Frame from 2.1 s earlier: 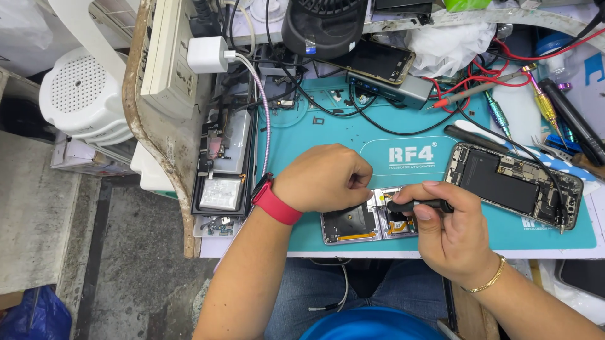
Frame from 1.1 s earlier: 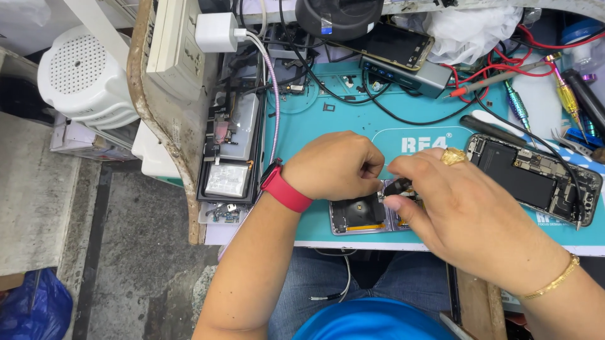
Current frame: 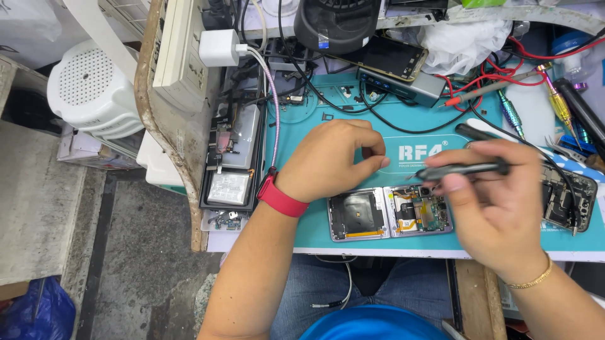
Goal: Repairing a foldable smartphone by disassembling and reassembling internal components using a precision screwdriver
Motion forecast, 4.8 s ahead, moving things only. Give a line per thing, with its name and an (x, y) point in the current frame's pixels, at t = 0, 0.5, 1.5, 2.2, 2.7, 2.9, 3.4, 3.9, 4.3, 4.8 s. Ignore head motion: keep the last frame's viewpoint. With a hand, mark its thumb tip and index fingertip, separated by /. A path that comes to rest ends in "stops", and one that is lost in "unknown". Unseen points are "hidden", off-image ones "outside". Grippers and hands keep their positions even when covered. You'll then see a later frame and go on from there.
dark grey precision screwdriver: (458, 171) (456, 182) (456, 182) (455, 182) (455, 182) (454, 182) (417, 193) (407, 193) (404, 193) (384, 184)
left hand: (386, 161)/(376, 164) (394, 175)/(392, 172) (400, 179)/(395, 175) (397, 181)/(395, 174) (398, 177)/(395, 176) (382, 180)/(385, 165) (375, 189)/(369, 183) (370, 187)/(371, 180) (367, 186)/(371, 179) (371, 182)/(367, 179)
right hand: (451, 180)/(477, 156) (460, 193)/(479, 185) (460, 193)/(479, 185) (461, 192)/(480, 183) (460, 193)/(479, 183) (456, 191)/(481, 170) (415, 202)/(428, 172) (409, 202)/(414, 174) (407, 200)/(408, 172) (395, 197)/(379, 168)

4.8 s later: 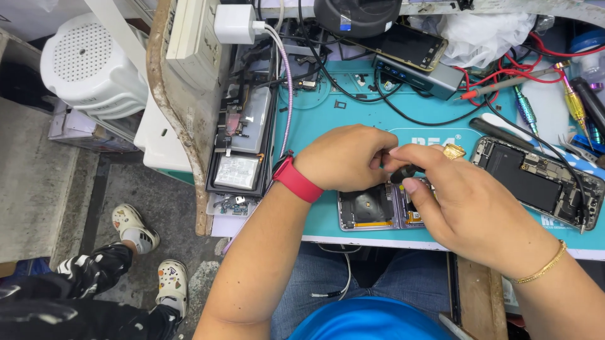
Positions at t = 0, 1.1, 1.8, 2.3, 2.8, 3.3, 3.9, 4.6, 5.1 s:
opened lilac foldable phone: (397, 204) (397, 204) (397, 204) (397, 204) (397, 204) (397, 204) (401, 204) (396, 211) (377, 191)
dark grey precision screwdriver: (403, 173) (407, 176) (406, 179) (462, 155) (517, 190) (571, 163) (572, 159) (574, 158) (576, 174)
left hand: (384, 172)/(381, 169) (379, 176)/(384, 167) (381, 174)/(385, 166) (357, 70)/(359, 70) (289, 55)/(282, 37) (404, 136)/(401, 125) (421, 235)/(400, 182) (389, 189)/(381, 182) (365, 207)/(341, 189)
right hand: (413, 187)/(399, 156) (412, 191)/(408, 165) (414, 192)/(405, 169) (444, 176)/(473, 120) (502, 195)/(493, 198) (561, 168)/(534, 182) (562, 165)/(541, 188) (564, 166)/(540, 175) (559, 182)/(541, 187)

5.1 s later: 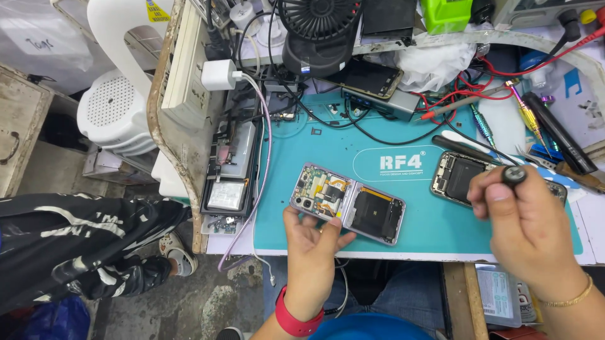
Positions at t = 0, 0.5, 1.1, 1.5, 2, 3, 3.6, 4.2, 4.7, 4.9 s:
opened lilac foldable phone: (348, 204) (380, 204) (445, 171) (432, 182) (417, 181) (348, 212) stops
dark grey precision screwdriver: (511, 178) (430, 232) (437, 226) (442, 222) (449, 216) (520, 202) (364, 145) (426, 200) (428, 206) (428, 207)
left hand: (334, 219)/(314, 204) (369, 223)/(349, 206) (483, 291)/(471, 225) (455, 245)/(427, 171) (434, 286)/(419, 216) (342, 243)/(356, 230) (259, 160)/(266, 151) (373, 215)/(364, 204) (373, 207)/(375, 203) (374, 206)/(373, 207)
right hand: (497, 185)/(486, 191) (401, 255)/(433, 229) (502, 209)/(441, 188) (489, 217)/(428, 229) (457, 231)/(413, 205) (533, 190)/(496, 174) (366, 149)/(359, 136) (434, 205)/(441, 191) (435, 212)/(442, 197) (435, 212)/(441, 198)

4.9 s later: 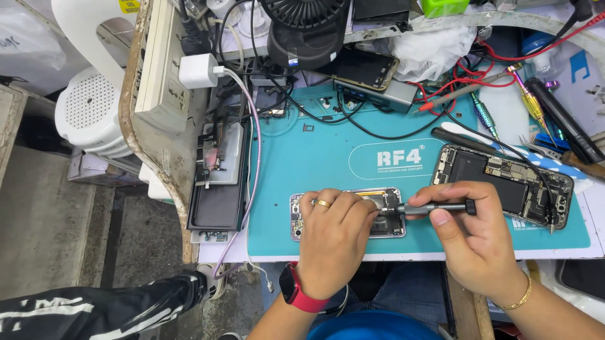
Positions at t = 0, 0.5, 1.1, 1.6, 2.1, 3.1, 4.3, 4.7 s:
dark grey precision screwdriver: (430, 209) (431, 209) (429, 210) (434, 207) (446, 213) (450, 205) (450, 202) (442, 205)
left hand: (373, 209)/(372, 209) (373, 210)/(371, 213) (372, 210)/(369, 215) (383, 216)/(375, 204) (390, 236)/(395, 222) (387, 224)/(391, 219) (388, 212)/(390, 204) (391, 213)/(391, 208)
right hand: (439, 214)/(445, 199) (438, 215)/(445, 200) (437, 215)/(443, 200) (442, 214)/(456, 196) (449, 220)/(467, 191) (454, 211)/(475, 181) (456, 204)/(477, 174) (448, 210)/(464, 184)

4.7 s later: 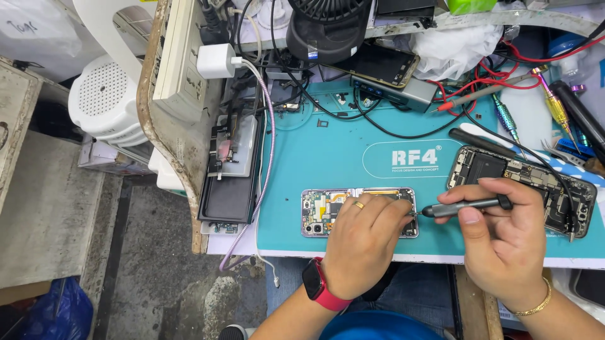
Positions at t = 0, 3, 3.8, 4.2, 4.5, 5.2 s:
dark grey precision screwdriver: (460, 207) (483, 205) (463, 207) (476, 197) (481, 195) (485, 191)
left hand: (408, 213)/(407, 208) (470, 296)/(466, 291) (428, 246)/(420, 219) (403, 227)/(414, 216) (399, 217)/(409, 216) (398, 211)/(408, 212)
right hand: (466, 213)/(485, 187) (488, 209)/(516, 182) (462, 212)/(482, 184) (483, 195)/(502, 170) (488, 191)/(509, 167) (494, 188)/(516, 168)

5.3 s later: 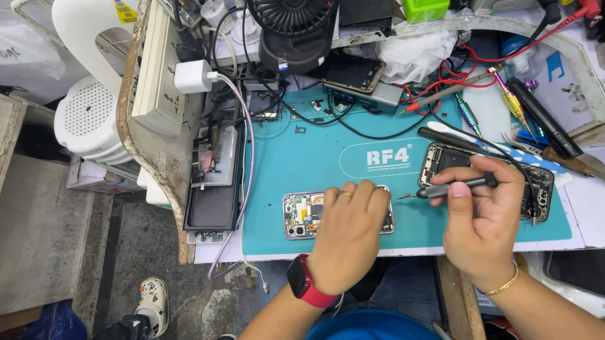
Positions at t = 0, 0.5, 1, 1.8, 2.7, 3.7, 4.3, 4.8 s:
dark grey precision screwdriver: (451, 188) (432, 195) (443, 191) (434, 195) (429, 196) (435, 196) (437, 202) (435, 202)
left hand: (366, 212)/(380, 208) (370, 214)/(386, 210) (374, 217)/(386, 215) (370, 207)/(378, 199) (379, 211)/(383, 199) (381, 211)/(380, 193) (406, 243)/(395, 214) (405, 242)/(394, 214)
right hand: (457, 185)/(473, 167) (436, 193)/(446, 172) (449, 185)/(461, 166) (440, 194)/(454, 173) (440, 194)/(449, 176) (448, 195)/(458, 175) (446, 204)/(460, 178) (438, 203)/(452, 178)

